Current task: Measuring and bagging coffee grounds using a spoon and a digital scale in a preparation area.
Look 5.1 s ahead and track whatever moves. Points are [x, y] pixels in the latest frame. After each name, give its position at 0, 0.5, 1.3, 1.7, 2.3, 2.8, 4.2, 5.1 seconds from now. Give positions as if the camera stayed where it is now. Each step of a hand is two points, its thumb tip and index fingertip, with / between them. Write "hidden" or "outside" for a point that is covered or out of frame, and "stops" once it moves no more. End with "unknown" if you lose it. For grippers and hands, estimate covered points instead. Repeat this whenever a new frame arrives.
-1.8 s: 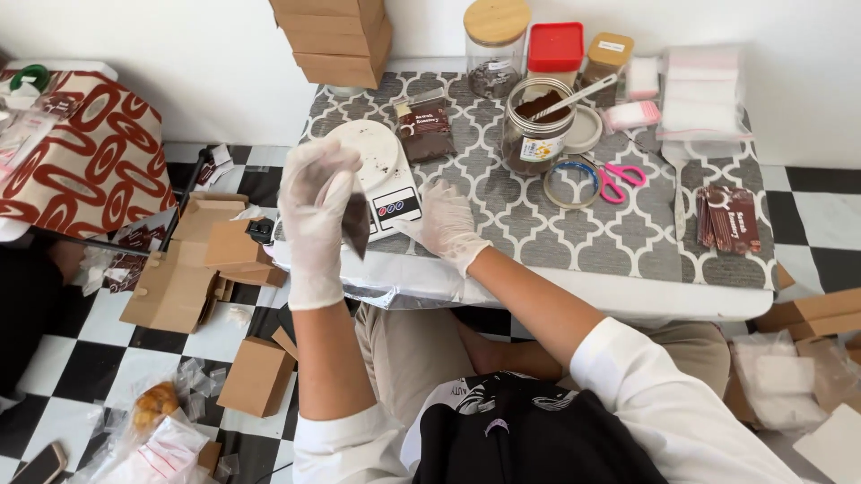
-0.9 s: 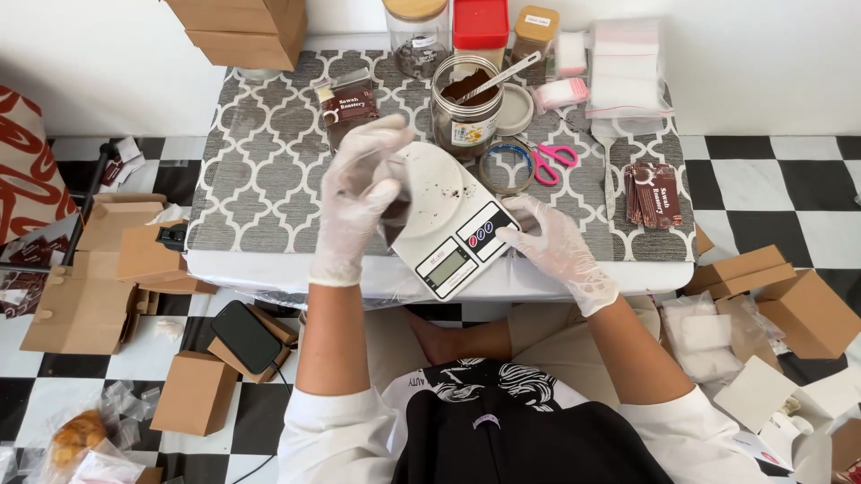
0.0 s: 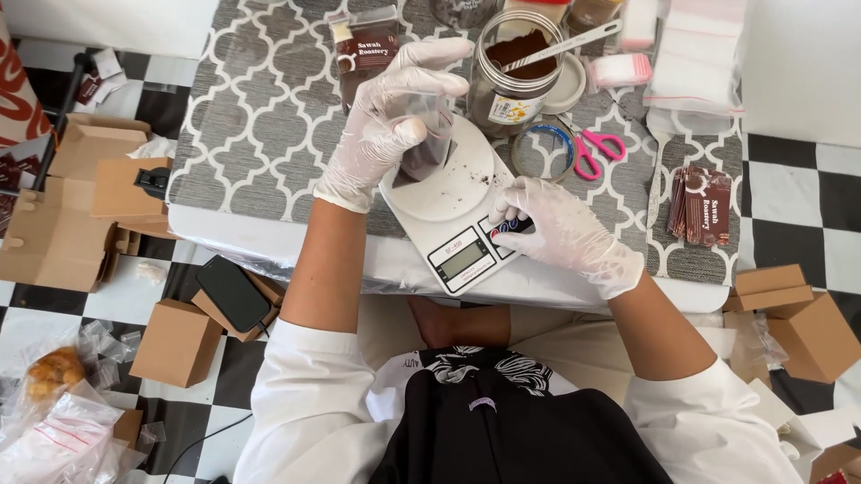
clear zip bag of coffee grounds: [425, 141] [427, 137] [437, 138] [444, 133] [441, 133] [459, 141] [444, 134] [434, 126]
left hand: [419, 125]/[462, 95] [424, 127]/[466, 90] [430, 126]/[474, 92] [439, 116]/[479, 86] [436, 116]/[473, 82] [439, 175]/[456, 61] [429, 169]/[416, 158] [418, 160]/[461, 54]
right hand: [499, 238]/[496, 223] [503, 231]/[504, 224] [552, 159]/[535, 185] [549, 157]/[534, 183] [547, 164]/[532, 187] [544, 164]/[531, 185] [483, 97]/[480, 85] [447, 95]/[449, 94]

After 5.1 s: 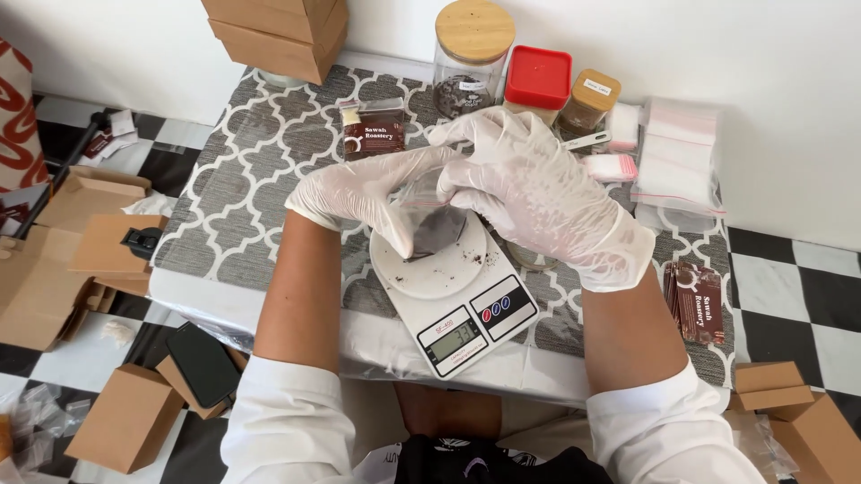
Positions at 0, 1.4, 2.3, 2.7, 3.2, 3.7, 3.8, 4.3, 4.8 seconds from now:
long metal measuring spoon: [579, 142] [579, 142] [579, 142] [536, 151] [512, 141] [512, 150] [516, 147] [569, 90] [498, 126]
left hand: [416, 251]/[462, 154] [450, 239]/[456, 211] [470, 250]/[491, 179] [458, 226]/[471, 183] [453, 222]/[467, 161] [449, 224]/[474, 158] [450, 223]/[473, 159] [457, 221]/[473, 165] [460, 215]/[475, 161]
right hand: [447, 193]/[450, 192] [471, 189]/[473, 199] [453, 207]/[439, 178] [553, 162]/[563, 128] [529, 133]/[513, 130] [536, 121]/[519, 139] [542, 114]/[527, 135] [639, 48]/[609, 57] [560, 80]/[531, 95]

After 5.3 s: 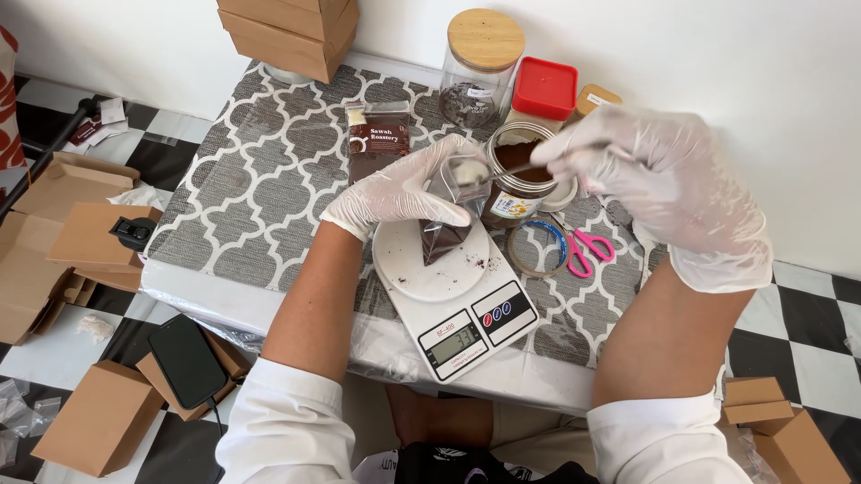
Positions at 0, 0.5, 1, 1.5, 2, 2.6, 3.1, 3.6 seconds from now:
long metal measuring spoon: [527, 165] [572, 122] [559, 122] [564, 129] [576, 105] [521, 168] [587, 104] [553, 163]
left hand: [471, 221]/[490, 163] [464, 232]/[486, 171] [463, 231]/[481, 172] [464, 226]/[482, 169] [471, 219]/[477, 165] [474, 219]/[487, 163] [465, 230]/[481, 169] [422, 123]/[450, 113]
right hand: [569, 156]/[545, 152] [612, 66]/[601, 94] [571, 85]/[575, 106] [607, 91]/[589, 105] [664, 55]/[635, 73] [560, 167]/[534, 166] [668, 73]/[633, 77] [598, 127]/[578, 140]

